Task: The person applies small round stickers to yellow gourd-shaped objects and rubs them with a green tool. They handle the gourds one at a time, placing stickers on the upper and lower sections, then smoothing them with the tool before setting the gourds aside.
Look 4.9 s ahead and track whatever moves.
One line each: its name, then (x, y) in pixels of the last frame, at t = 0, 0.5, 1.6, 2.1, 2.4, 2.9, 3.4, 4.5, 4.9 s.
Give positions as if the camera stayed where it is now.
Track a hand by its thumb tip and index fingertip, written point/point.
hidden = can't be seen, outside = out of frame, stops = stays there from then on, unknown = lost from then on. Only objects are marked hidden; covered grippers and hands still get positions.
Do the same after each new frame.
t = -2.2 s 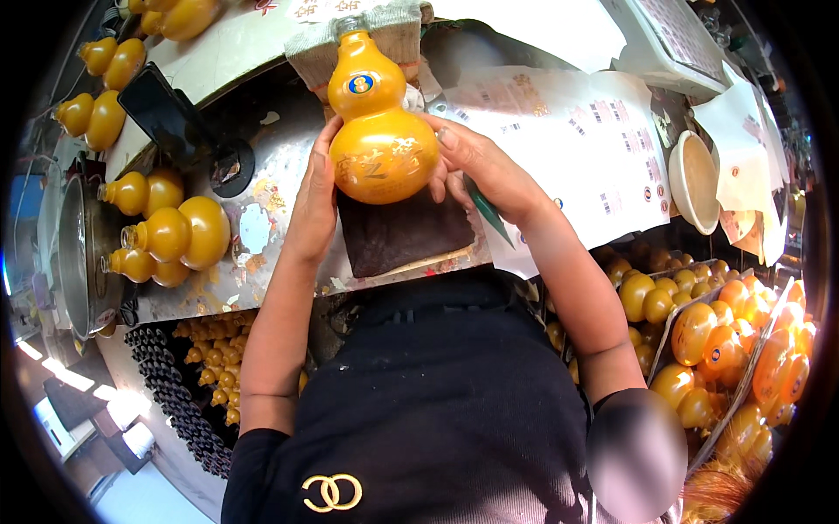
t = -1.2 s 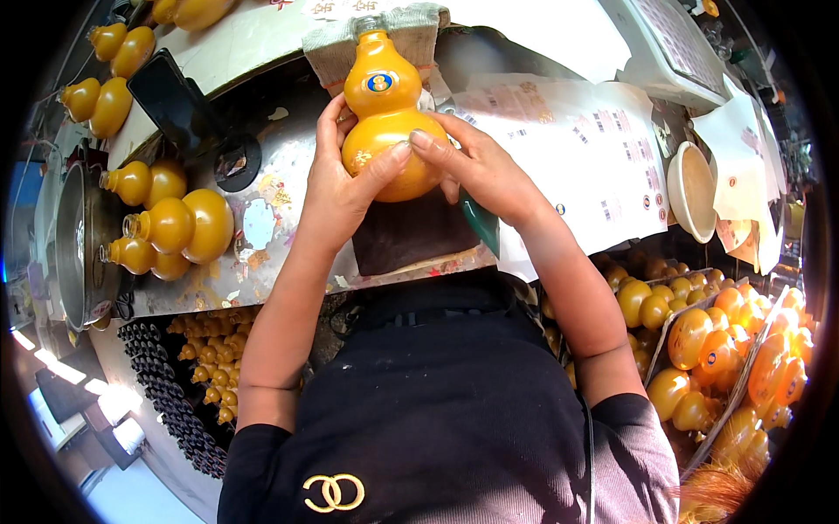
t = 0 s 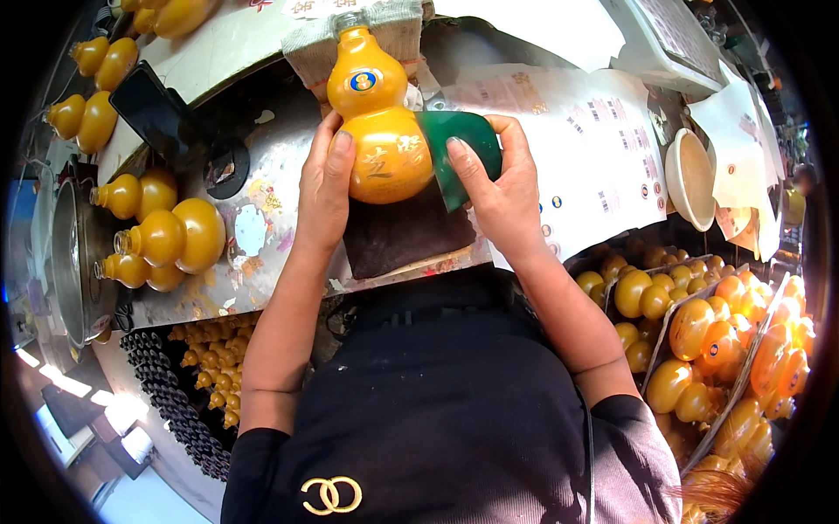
yellow gourd-shaped bottle: (379, 127) (377, 125) (377, 121) (387, 152) (375, 135) (382, 123) hidden (382, 118) (382, 121)
green plastic scraper: (459, 152) (458, 165) (395, 92) (334, 133) (331, 76) (465, 135) (474, 149) (383, 246) (402, 86)
left hand: (340, 129)/(354, 106) (334, 123)/(357, 109) (396, 189)/(341, 115) (406, 191)/(359, 122) (382, 172)/(329, 112) (336, 134)/(341, 102) unknown
right hand: (451, 145)/(472, 129) (442, 170)/(478, 149) (395, 114)/(387, 69) (337, 134)/(310, 114) (330, 104)/(336, 61) (463, 127)/(475, 107) (469, 147)/(493, 121) (413, 232)/(396, 228) (399, 99)/(399, 66)

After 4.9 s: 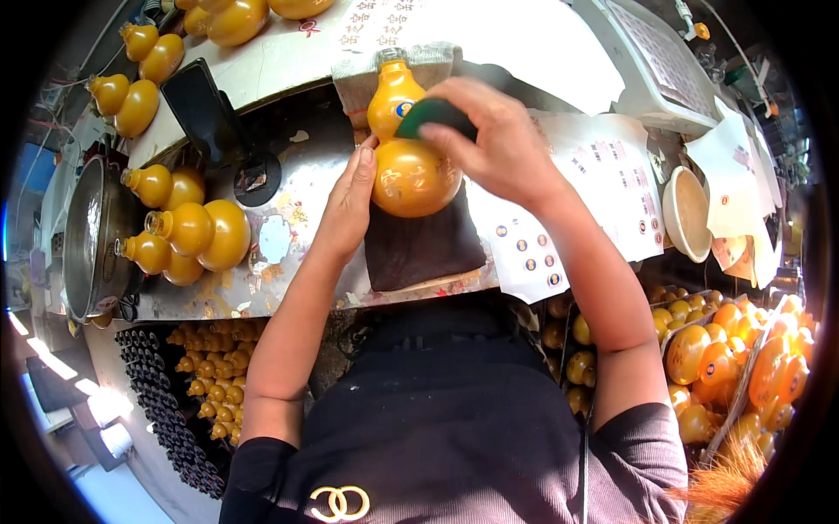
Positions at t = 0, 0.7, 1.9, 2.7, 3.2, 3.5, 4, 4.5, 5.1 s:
green plastic scraper: (434, 121) (409, 215) (508, 190) (522, 80) (505, 60) (557, 112) (539, 146) (557, 193) (503, 232)
clear decal with gold characters: hidden hidden hidden hidden outside (511, 31) (515, 70) (514, 130) (417, 178)
left hand: (362, 149)/(384, 133) (375, 143)/(392, 133) (405, 211)/(363, 131) (411, 212)/(388, 151) (415, 215)/(393, 153) (420, 211)/(399, 147) unknown
right hand: (431, 131)/(433, 103) (438, 237)/(411, 222) (528, 181)/(513, 175) (505, 26)/(495, 14) (493, 24)/(490, 25) (541, 59)/(525, 47) (537, 92)/(533, 102) (526, 123)/(528, 129) (449, 179)/(458, 174)

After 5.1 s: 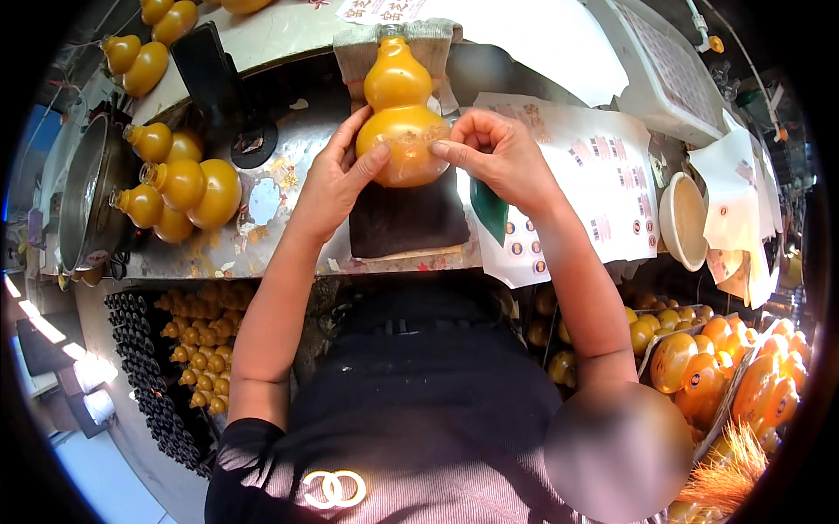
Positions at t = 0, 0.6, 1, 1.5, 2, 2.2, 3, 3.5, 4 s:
green plastic scraper: (489, 210) (478, 209) (474, 211) (474, 210) (470, 212) (469, 216) (468, 217) (469, 217) (445, 183)
left hand: (389, 145)/(371, 111) (388, 162)/(371, 113) (391, 166)/(374, 115) (394, 166)/(374, 114) (391, 165)/(369, 113) (391, 165)/(368, 113) (389, 159)/(370, 116) stops
right hand: (439, 151)/(449, 148) (430, 153)/(440, 126) (433, 152)/(437, 131) (436, 151)/(433, 127) (431, 155)/(435, 127) (430, 158)/(436, 128) (433, 156)/(438, 131) (433, 157)/(436, 131) (447, 183)/(458, 167)

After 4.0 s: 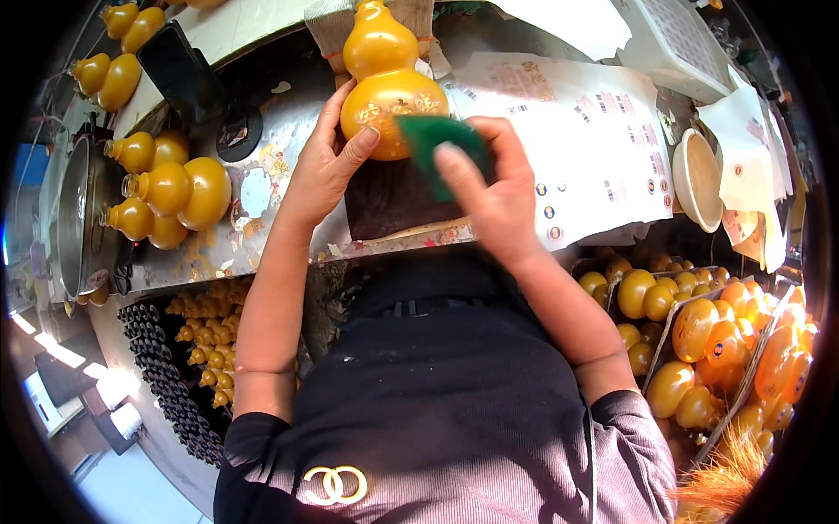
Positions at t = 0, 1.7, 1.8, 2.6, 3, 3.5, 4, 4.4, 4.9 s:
green plastic scraper: (443, 151) (475, 177) stops
left hand: (378, 128)/(356, 83) (354, 119)/(351, 88) (359, 122)/(352, 89) (357, 100)/(366, 84) (333, 99)/(354, 83) (360, 95)/(365, 80) (334, 101)/(350, 83) (368, 134)/(351, 82) (382, 146)/(351, 81)
right hand: (446, 151)/(456, 133) (430, 113)/(419, 97) (428, 117)/(419, 96) (420, 96)/(410, 100) (437, 89)/(419, 93) (418, 84)/(405, 102) (441, 86)/(424, 106) (431, 102)/(421, 93) (430, 101)/(421, 94)

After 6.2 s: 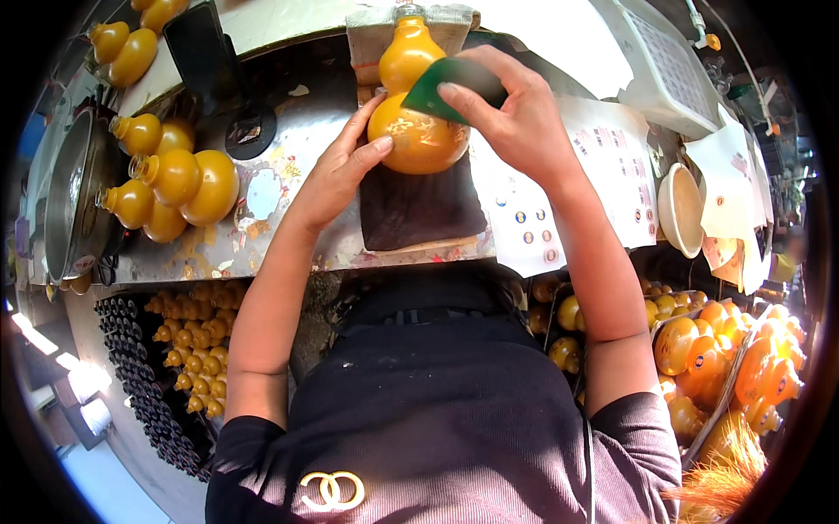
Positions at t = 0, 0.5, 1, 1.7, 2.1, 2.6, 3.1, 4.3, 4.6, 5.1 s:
green plastic scraper: (450, 89) (477, 126) (478, 125) (455, 93) (464, 103) (460, 99) (417, 166) (466, 146) (487, 112) (480, 107)
left hand: (387, 132)/(381, 97) (398, 108)/(383, 89) (371, 98)/(384, 89) (432, 115)/(380, 69) (406, 99)/(380, 69) (395, 95)/(384, 72) (391, 87)/(406, 83) (393, 100)/(385, 81) (395, 103)/(383, 83) (366, 95)/(380, 86)
right hand: (451, 90)/(460, 69) (475, 114)/(486, 109) (481, 117)/(495, 108) (449, 92)/(447, 64) (463, 100)/(463, 75) (456, 101)/(462, 72) (429, 185)/(409, 160) (456, 157)/(471, 128) (480, 110)/(490, 96) (483, 100)/(480, 95)

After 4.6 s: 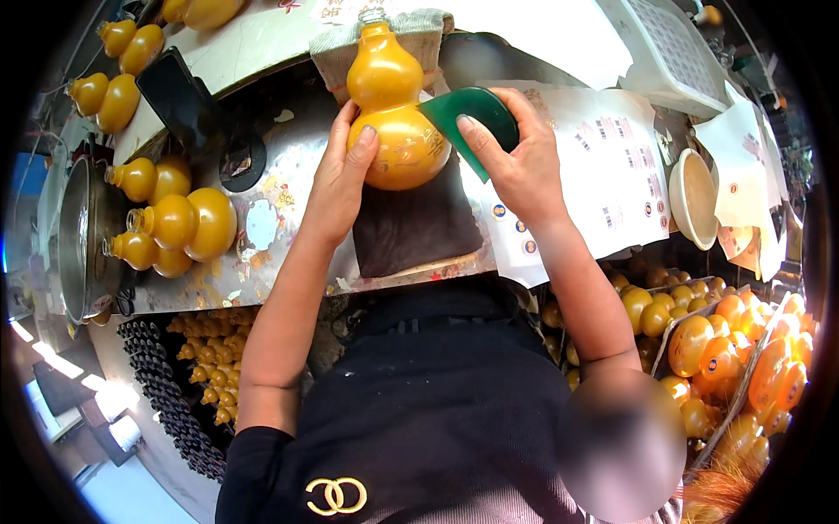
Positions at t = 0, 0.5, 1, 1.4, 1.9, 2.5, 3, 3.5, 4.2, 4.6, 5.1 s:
green plastic scraper: (471, 124) (466, 117) (551, 211) (592, 239) (620, 262) (626, 244) (478, 136) (482, 120) (471, 149) stops
small round blue sticker: hidden hidden (656, 216) (656, 216) (654, 236) (652, 181) (382, 72) stops
left hand: (372, 126)/(364, 100) (343, 121)/(361, 103) (306, 129)/(309, 108) (280, 140)/(287, 114) (278, 137)/(286, 113) (309, 107)/(312, 83) (361, 87)/(360, 62) (371, 81)/(360, 64) (370, 84)/(360, 73) stops
right hand: (462, 124)/(473, 106) (467, 110)/(465, 103) (582, 183)/(565, 189) (637, 233)/(643, 223) (646, 232)/(639, 243) (642, 190)/(639, 183) (396, 99)/(410, 80) (410, 52)/(429, 58) (402, 71)/(403, 86) (398, 76)/(402, 83) (398, 75)/(401, 79)

